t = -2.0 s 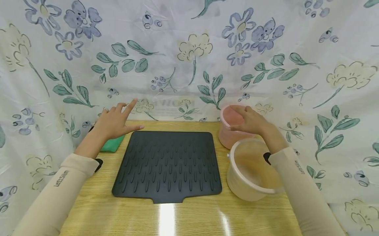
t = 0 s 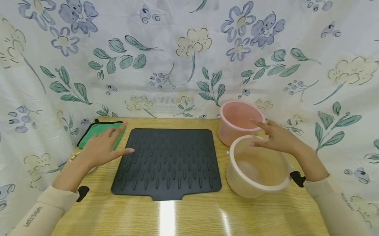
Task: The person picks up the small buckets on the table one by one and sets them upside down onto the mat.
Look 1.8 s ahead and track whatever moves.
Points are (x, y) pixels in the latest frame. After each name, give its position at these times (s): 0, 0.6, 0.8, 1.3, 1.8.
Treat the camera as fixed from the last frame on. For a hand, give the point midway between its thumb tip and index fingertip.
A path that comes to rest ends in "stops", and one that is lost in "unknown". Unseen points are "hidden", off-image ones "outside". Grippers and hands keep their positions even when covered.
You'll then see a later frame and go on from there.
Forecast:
left hand: (125, 136) (124, 143) (124, 145) (125, 154) (124, 162)
right hand: (247, 132) (257, 137) (261, 140) (267, 143) (273, 148)

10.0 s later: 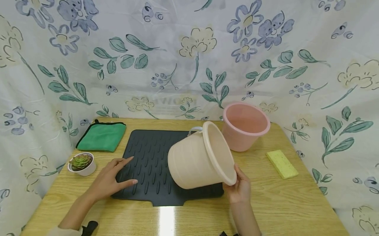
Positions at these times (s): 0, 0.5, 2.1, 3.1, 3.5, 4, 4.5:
beige plastic bucket: (202, 158) (197, 157) (186, 159) (178, 162) (176, 164) (176, 167) (176, 162)
left hand: (130, 169) (134, 158) (145, 153) unknown
right hand: (230, 164) (225, 163) (213, 165) (205, 165) (204, 166) (202, 165) (197, 175)

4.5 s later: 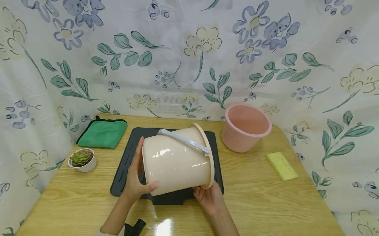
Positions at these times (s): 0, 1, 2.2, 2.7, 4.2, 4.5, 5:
beige plastic bucket: (178, 161) (161, 156) (141, 157) (134, 157) (134, 154) (135, 153) (138, 151)
left hand: (147, 159) (145, 165) (131, 166) (126, 165) (137, 154) (138, 149) (142, 142)
right hand: (199, 175) (210, 168) (228, 165) (230, 165) (245, 157) stops

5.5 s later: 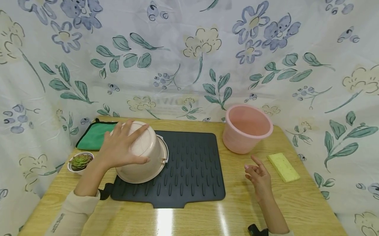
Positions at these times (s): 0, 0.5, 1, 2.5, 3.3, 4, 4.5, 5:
right hand: (244, 160) (244, 162) (245, 154) (259, 140) (260, 136) (261, 132) (261, 132) (269, 137)

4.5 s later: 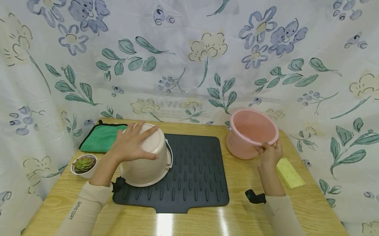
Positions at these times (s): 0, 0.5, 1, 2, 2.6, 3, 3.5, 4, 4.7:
pink plastic bucket: (252, 134) (256, 135) (254, 140) (250, 147) (241, 149) (238, 152) (236, 155) (232, 157) (229, 162)
left hand: (153, 141) (154, 140) (154, 140) (152, 138) (154, 144) (159, 149) (174, 160) (180, 165) (185, 171)
right hand: (266, 137) (274, 142) (274, 149) (273, 160) (266, 163) (263, 168) (259, 171) (257, 173) (251, 178)

